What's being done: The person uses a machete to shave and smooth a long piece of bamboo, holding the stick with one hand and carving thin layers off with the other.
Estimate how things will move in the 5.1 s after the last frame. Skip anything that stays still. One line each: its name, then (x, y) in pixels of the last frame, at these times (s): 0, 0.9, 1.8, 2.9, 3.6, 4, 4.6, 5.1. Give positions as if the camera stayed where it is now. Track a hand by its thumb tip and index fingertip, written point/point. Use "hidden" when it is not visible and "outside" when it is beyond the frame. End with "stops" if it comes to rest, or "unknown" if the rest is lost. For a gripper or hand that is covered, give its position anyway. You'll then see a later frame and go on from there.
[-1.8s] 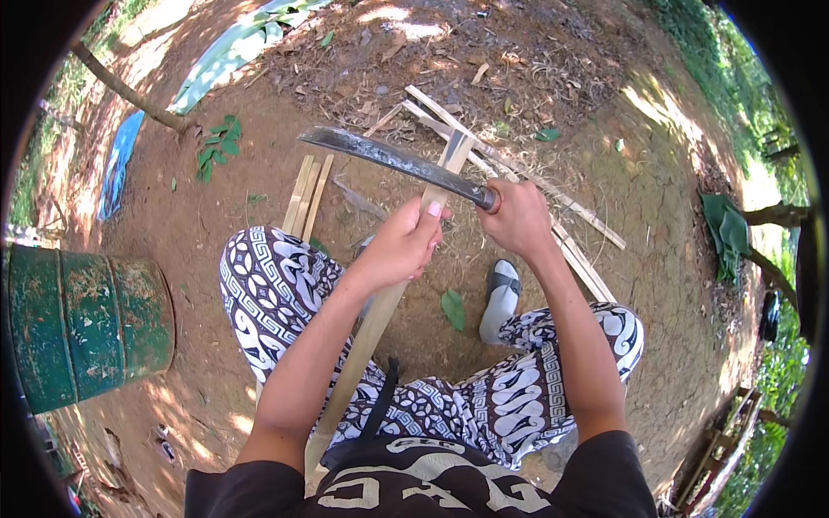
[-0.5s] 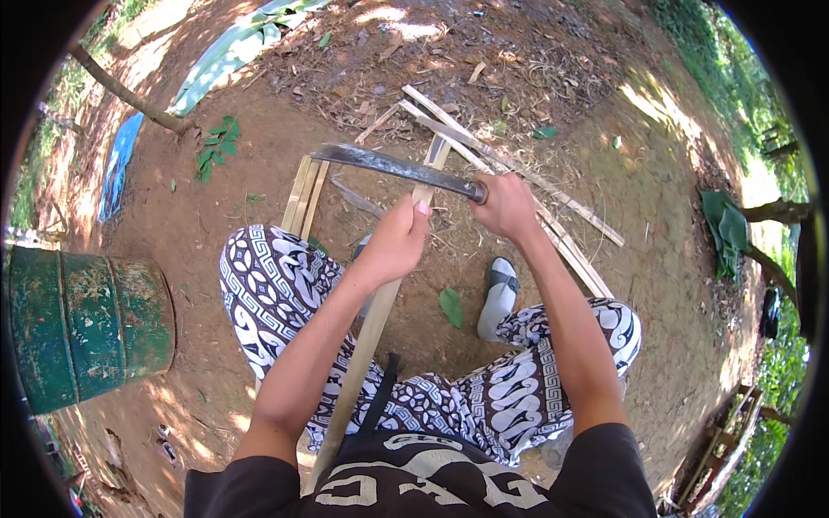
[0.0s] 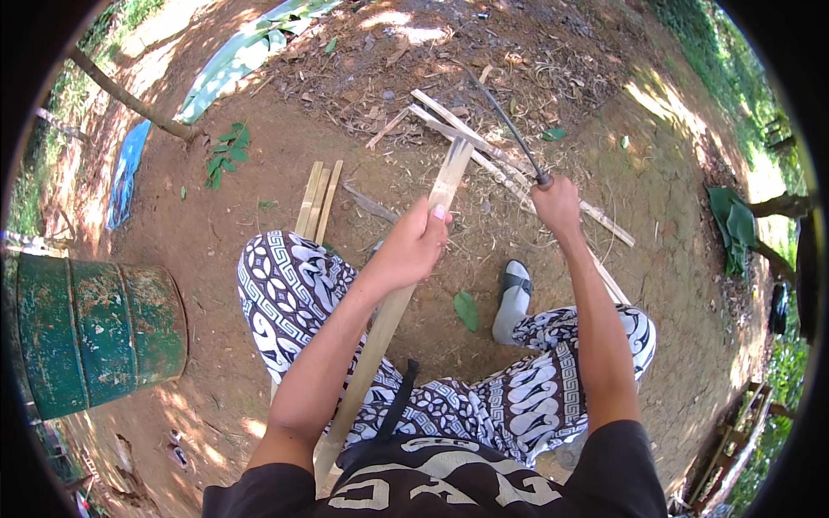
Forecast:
machete with wooden handle: (510, 127) (433, 176) (419, 168) (428, 171) (423, 170) (434, 194) (423, 167) (551, 153)
left hand: (443, 207)/(450, 221) (448, 224)/(444, 227) (451, 224)/(444, 225) (450, 228)/(448, 232) (449, 208)/(459, 218) (445, 227)/(444, 234) (444, 209)/(452, 228) (455, 220)/(460, 237)
right hand: (537, 183)/(539, 189) (503, 200)/(502, 196) (497, 203)/(500, 201) (511, 195)/(513, 193) (505, 205)/(507, 204) (504, 212)/(504, 210) (503, 209)/(501, 206) (561, 185)/(563, 194)

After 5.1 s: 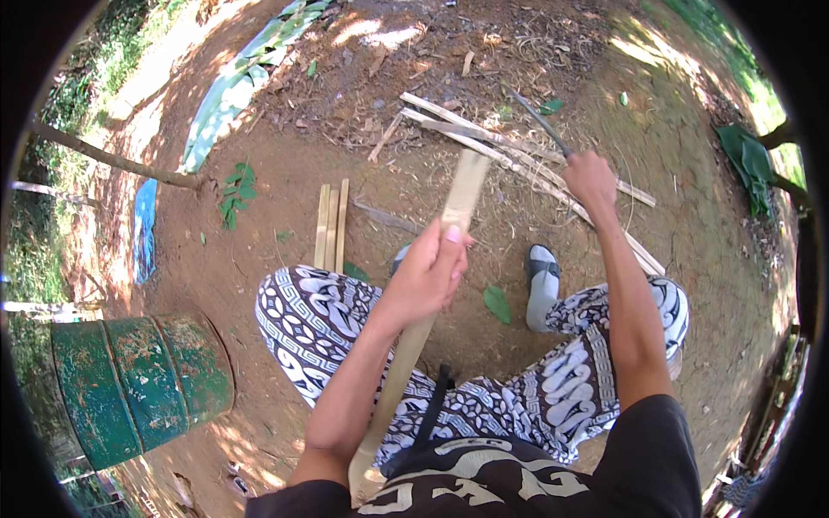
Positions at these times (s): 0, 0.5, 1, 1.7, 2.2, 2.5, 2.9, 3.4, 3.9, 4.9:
machete with wooden handle: (547, 129) (421, 177) (559, 119) (426, 192) (488, 108) (427, 174) (562, 136) (416, 187) (505, 119) (476, 139)
left hand: (454, 225)/(464, 240) (449, 223)/(460, 237) (446, 228)/(454, 244) (449, 228)/(458, 242) (438, 222)/(451, 239) (447, 227)/(458, 244) (448, 231)/(457, 248) (451, 228)/(452, 230) (458, 242)/(450, 239) (426, 338)/(427, 353)
right hand: (564, 161)/(569, 169) (512, 198)/(517, 197) (566, 160)/(568, 166) (511, 204)/(513, 196) (533, 162)/(533, 169) (512, 202)/(517, 199) (561, 166)/(561, 172) (504, 215)/(508, 214) (534, 175)/(536, 176) (477, 187)/(508, 213)

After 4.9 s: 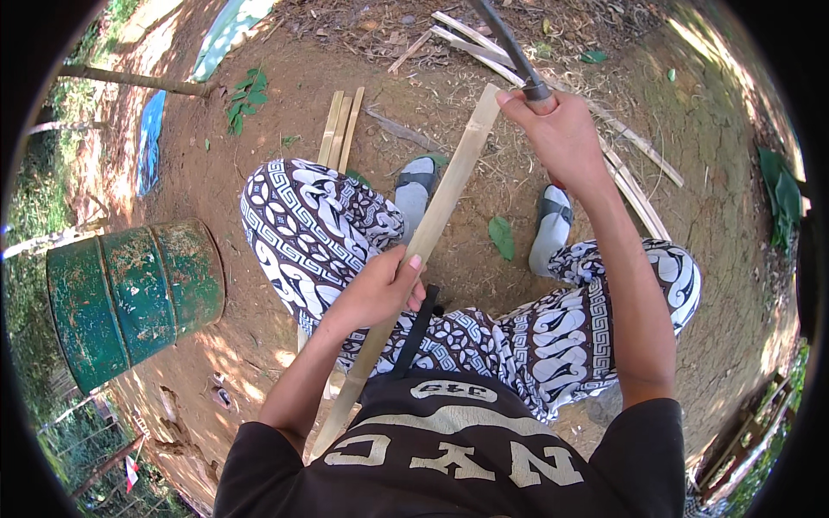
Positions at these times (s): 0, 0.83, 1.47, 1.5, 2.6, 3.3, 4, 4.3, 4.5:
machete with wooden handle: (512, 49) (396, 151) (393, 180) (393, 182) (487, 62) (559, 50) (410, 132) (390, 172) (398, 185)
long flat bamboo strip: (417, 256) (431, 215) (413, 229) (413, 229) (436, 209) (433, 217) (430, 209) (425, 214) (427, 217)
left hand: (421, 252)/(420, 270) (443, 147)/(462, 166) (430, 133)/(444, 163) (430, 134)/(443, 164) (438, 163)/(444, 204) (442, 188)/(442, 226) (432, 156)/(461, 173) (433, 158)/(457, 177) (433, 158)/(457, 183)
right hand: (504, 99)/(535, 133) (501, 169)/(507, 158) (486, 178)/(491, 165) (487, 174)/(493, 162) (545, 117)/(555, 120) (594, 109)/(597, 114) (505, 160)/(513, 162) (485, 186)/(492, 173) (487, 187)/(494, 171)

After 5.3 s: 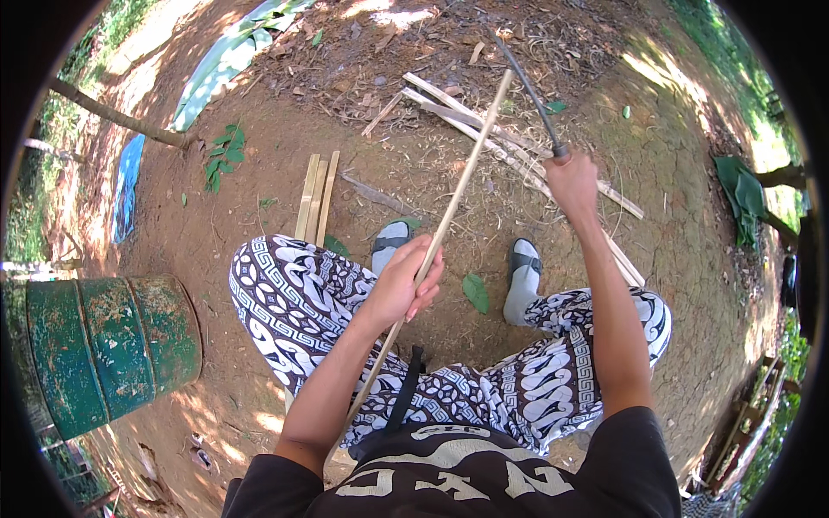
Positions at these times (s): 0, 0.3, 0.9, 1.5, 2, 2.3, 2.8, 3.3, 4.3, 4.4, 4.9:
machete with wooden handle: (536, 101) (479, 129) (390, 247) (545, 104) (469, 125) (559, 105) (469, 148) (383, 239) (503, 123) (577, 93) (427, 180)
long flat bamboo strip: (421, 275) (410, 275) (406, 294) (396, 289) (414, 298) (450, 278) (422, 249) (418, 262) (427, 272) (431, 283) (428, 257)
left hand: (429, 242)/(438, 262) (408, 216)/(424, 234) (414, 223)/(427, 244) (398, 218)/(415, 235) (425, 222)/(441, 236) (446, 259)/(460, 285) (449, 253)/(443, 246) (444, 256)/(439, 243) (445, 284)/(441, 278) (447, 297)/(441, 290) (443, 260)/(442, 270)
right hand: (555, 156)/(559, 165) (512, 196)/(518, 201) (463, 246)/(473, 233) (548, 158)/(551, 168) (454, 200)/(464, 216) (517, 147)/(526, 166) (504, 207)/(512, 212) (465, 249)/(471, 238) (531, 171)/(536, 168) (585, 144)/(587, 151) (502, 216)/(506, 212)

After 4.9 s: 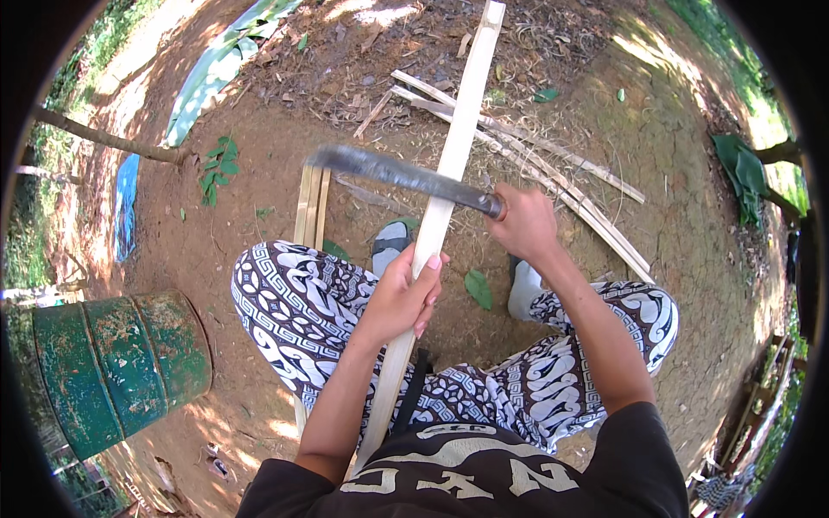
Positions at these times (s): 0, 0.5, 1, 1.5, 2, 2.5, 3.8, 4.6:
machete with wooden handle: (420, 180) (447, 164) (477, 125) (390, 238) (427, 190) (469, 133) (553, 142) (460, 121)
long flat bamboo strip: (425, 259) (430, 269) (424, 262) (428, 265) (427, 262) (421, 267) (413, 340) (428, 273)
left hand: (440, 261)/(441, 271) (443, 276)/(442, 284) (444, 268)/(440, 262) (434, 265)/(436, 261) (429, 271)/(429, 270) (440, 271)/(435, 275) (409, 361)/(410, 373) (447, 297)/(448, 271)
right hand: (499, 211)/(503, 207) (514, 186)/(520, 184) (518, 179)/(518, 187) (469, 248)/(473, 238) (496, 212)/(502, 211) (512, 183)/(517, 191) (574, 185)/(576, 186) (457, 194)/(486, 225)

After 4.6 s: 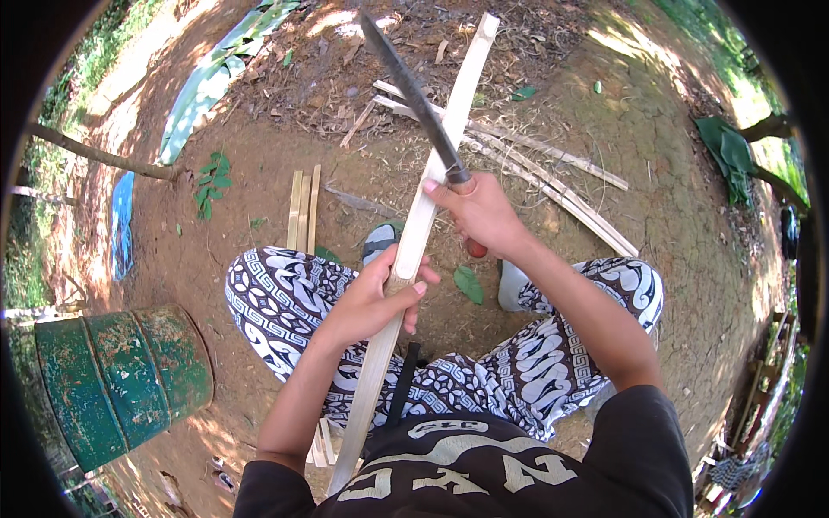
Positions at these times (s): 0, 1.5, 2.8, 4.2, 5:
machete with wooden handle: (427, 119) (370, 221) (384, 159) (432, 97) (476, 83)
long flat bamboo strip: (407, 263) (401, 237) (389, 210) (308, 211) (359, 251)
left hand: (425, 284)/(426, 261) (417, 236)/(416, 232) (374, 202)/(403, 220) (369, 204)/(382, 204) (355, 258)/(351, 284)
right hand: (430, 188)/(459, 214) (442, 215)/(449, 203) (462, 188)/(464, 188) (440, 171)/(459, 180) (465, 150)/(472, 161)

